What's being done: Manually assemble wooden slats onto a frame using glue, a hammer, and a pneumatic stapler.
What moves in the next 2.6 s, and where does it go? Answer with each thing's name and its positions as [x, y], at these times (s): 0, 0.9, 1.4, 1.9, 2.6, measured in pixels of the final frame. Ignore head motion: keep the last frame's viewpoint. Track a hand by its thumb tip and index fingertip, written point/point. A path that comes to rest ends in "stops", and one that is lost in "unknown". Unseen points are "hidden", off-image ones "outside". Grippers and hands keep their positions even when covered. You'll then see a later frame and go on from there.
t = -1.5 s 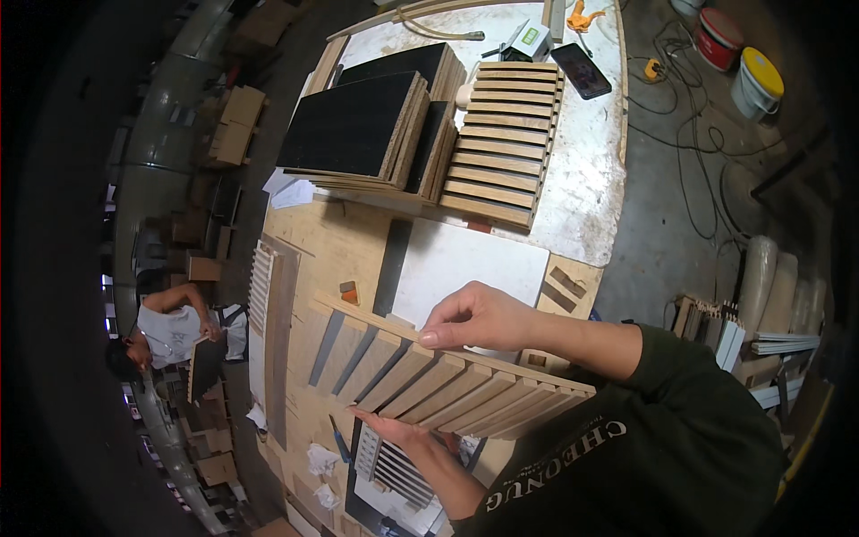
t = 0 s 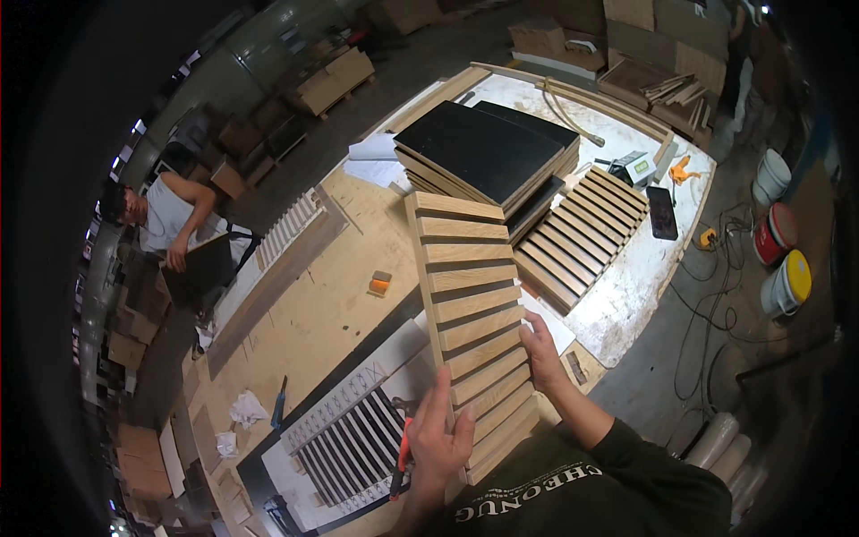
slatted wooden panel: [476, 333] [485, 349] [474, 356] [469, 356] [469, 321]
left hand: [470, 408]/[439, 370] [480, 420]/[443, 380] [458, 421]/[434, 398] [441, 422]/[424, 407] [438, 416]/[443, 408]
right hand: [522, 328]/[517, 313] [527, 347]/[523, 337] [522, 361]/[518, 342] [535, 418]/[531, 405] [523, 397]/[522, 344]

